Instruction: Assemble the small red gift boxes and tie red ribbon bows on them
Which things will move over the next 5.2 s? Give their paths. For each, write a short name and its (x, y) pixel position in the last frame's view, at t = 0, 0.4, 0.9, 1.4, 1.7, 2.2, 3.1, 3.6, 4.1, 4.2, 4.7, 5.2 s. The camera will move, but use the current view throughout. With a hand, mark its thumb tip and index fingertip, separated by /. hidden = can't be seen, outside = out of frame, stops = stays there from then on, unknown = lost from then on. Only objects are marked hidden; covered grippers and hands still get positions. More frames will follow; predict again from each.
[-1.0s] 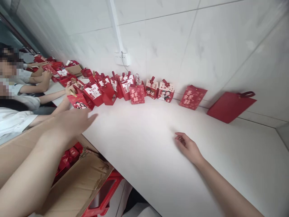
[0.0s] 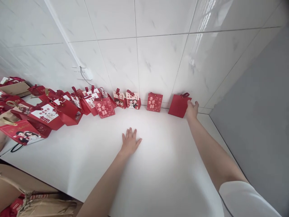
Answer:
red gift box with window and ribbon loop: (179, 105) (154, 123) (144, 118) (143, 125) (148, 128) (144, 139) (150, 146) stops
left hand: (141, 138)/(136, 130) (142, 137)/(138, 128) (138, 129)/(138, 121) (140, 133)/(139, 127) (139, 132)/(143, 131) (138, 133)/(137, 129) (142, 138)/(144, 136) (137, 137)/(147, 138) (141, 136)/(144, 137) (141, 135)/(144, 136) (142, 138)/(144, 136) (143, 138)/(145, 138)
right hand: (191, 100)/(195, 100) (173, 108)/(173, 107) (153, 129)/(154, 117) (153, 131)/(152, 131) (157, 130)/(151, 129) (156, 132)/(156, 125) (154, 136)/(150, 137) (151, 139)/(144, 139) (152, 138)/(147, 142) (152, 138)/(147, 142) (151, 137)/(147, 138) (150, 138)/(151, 138)

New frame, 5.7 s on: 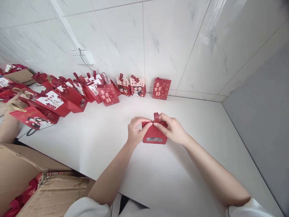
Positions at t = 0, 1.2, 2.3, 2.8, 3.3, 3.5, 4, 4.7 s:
red gift box with window and ribbon loop: (155, 133) (153, 135) (155, 136) (155, 137) (156, 137) (153, 134) (152, 128) (155, 126)
left hand: (151, 124)/(151, 123) (145, 126)/(146, 127) (155, 129)/(153, 128) (155, 131)/(154, 132) (155, 129)/(153, 128) (147, 122)/(146, 121) (140, 115)/(143, 113) (145, 118)/(143, 110)
right hand: (156, 124)/(157, 125) (163, 125)/(163, 128) (160, 126)/(160, 119) (155, 128)/(155, 128) (162, 116)/(154, 115) (164, 127)/(159, 124) (161, 114)/(156, 113) (166, 115)/(169, 107)

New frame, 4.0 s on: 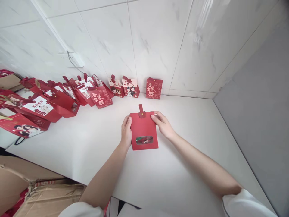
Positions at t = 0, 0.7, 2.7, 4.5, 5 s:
red gift box with window and ribbon loop: (144, 130) (148, 128) (143, 112) (131, 111) (146, 112)
left hand: (131, 118)/(135, 116) (137, 120)/(135, 112) (146, 127)/(131, 111) (123, 116)/(134, 113) (137, 119)/(137, 116)
right hand: (152, 116)/(147, 114) (157, 116)/(160, 108) (153, 122)/(149, 122) (154, 119)/(151, 121) (151, 125)/(151, 114)

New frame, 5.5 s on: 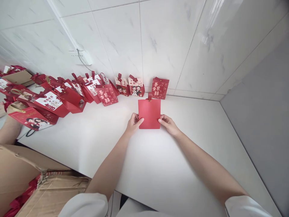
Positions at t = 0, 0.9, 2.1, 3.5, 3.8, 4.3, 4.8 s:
red gift box with window and ribbon loop: (149, 114) (151, 116) (151, 114) (149, 132) (151, 134) (152, 135) (153, 137)
left hand: (144, 119)/(141, 118) (142, 117)/(147, 115) (142, 122)/(142, 122) (148, 126)/(147, 123) (151, 126)/(148, 123) (153, 129)/(150, 126) (154, 131)/(152, 128)
right hand: (159, 120)/(161, 121) (162, 118)/(156, 117) (160, 119)/(154, 120) (155, 126)/(152, 122) (155, 123)/(154, 123) (152, 127)/(153, 124) (156, 122)/(154, 126)

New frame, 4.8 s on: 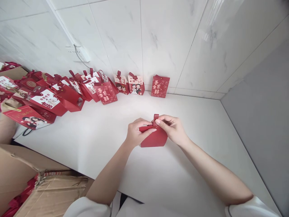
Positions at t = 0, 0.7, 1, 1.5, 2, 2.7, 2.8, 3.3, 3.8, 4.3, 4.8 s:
red gift box with window and ribbon loop: (154, 136) (153, 136) (154, 135) (153, 135) (153, 133) (152, 115) stops
left hand: (155, 130)/(153, 127) (151, 127)/(150, 126) (150, 128)/(151, 126) (149, 126)/(151, 127) (151, 128)/(149, 123) (142, 116)/(145, 111) stops
right hand: (157, 121)/(155, 125) (159, 126)/(156, 126) (158, 126)/(157, 126) (158, 125)/(154, 127) (162, 122)/(159, 125) (158, 122)/(155, 115) stops

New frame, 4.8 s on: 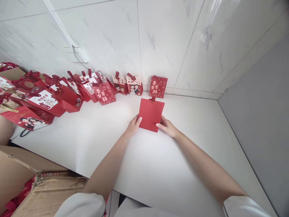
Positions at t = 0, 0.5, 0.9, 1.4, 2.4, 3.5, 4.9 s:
right hand: (156, 124)/(154, 115) (159, 120)/(154, 115) (160, 119)/(154, 115) (159, 119)/(156, 111) stops

